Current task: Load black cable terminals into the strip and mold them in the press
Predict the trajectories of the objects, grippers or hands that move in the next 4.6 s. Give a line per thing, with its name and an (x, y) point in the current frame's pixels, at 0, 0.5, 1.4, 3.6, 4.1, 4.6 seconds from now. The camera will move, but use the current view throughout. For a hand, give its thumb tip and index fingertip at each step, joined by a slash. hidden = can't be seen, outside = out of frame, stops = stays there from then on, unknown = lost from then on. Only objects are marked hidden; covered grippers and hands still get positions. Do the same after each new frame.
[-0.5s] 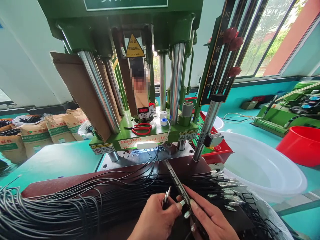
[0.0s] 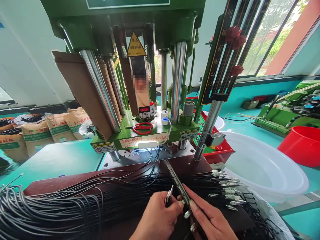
bunch of black cables with terminals: (169, 199) (161, 197) (166, 200) (172, 202) (171, 201) (170, 204)
left hand: (186, 201)/(179, 211) (168, 192)/(165, 192) (180, 190)/(174, 203) (171, 184)/(169, 192) stops
right hand: (191, 201)/(182, 186) (199, 200)/(189, 189) unknown

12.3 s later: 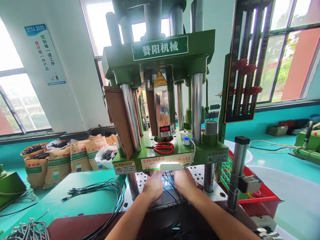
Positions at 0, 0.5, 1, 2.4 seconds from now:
bunch of black cables with terminals: (170, 187) (179, 191) (178, 193) (173, 195)
left hand: (161, 182)/(165, 173) (176, 180)/(177, 173) (174, 178)/(175, 173) (167, 177)/(166, 170)
right hand: (172, 173)/(173, 173) (173, 176)/(175, 174) (178, 175)/(176, 175) (171, 176)/(169, 171)

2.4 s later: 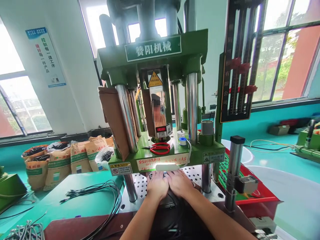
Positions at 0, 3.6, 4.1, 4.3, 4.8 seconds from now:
slotted metal terminal strip: (167, 206) (167, 206) (167, 206) (167, 206) (165, 232)
bunch of black cables with terminals: (171, 195) (175, 199) (179, 199) (180, 204) (164, 205)

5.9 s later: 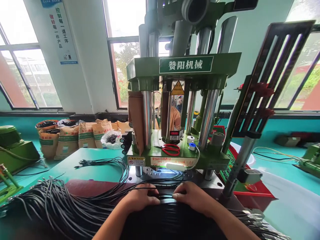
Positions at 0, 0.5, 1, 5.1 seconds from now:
slotted metal terminal strip: (166, 197) (166, 197) (166, 198) (208, 218)
left hand: (160, 203)/(158, 196) (160, 203)/(158, 197) (160, 206)/(158, 196) outside
right hand: (174, 195)/(174, 198) (174, 198)/(173, 194) (173, 205)/(174, 203) (222, 234)/(207, 216)

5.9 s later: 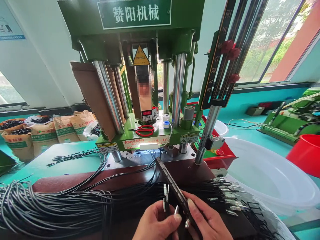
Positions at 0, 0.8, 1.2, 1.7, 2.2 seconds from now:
bunch of black cables with terminals: (167, 203) (165, 203) (162, 198) (162, 197) (158, 198)
left hand: (183, 214)/(177, 215) (187, 217)/(178, 223) (169, 201)/(167, 205) (178, 195)/(168, 197) (171, 202)/(171, 209)
right hand: (189, 202)/(179, 191) (185, 209)/(175, 195) (193, 204)/(183, 193) (190, 206)/(179, 193) (190, 205)/(180, 193)

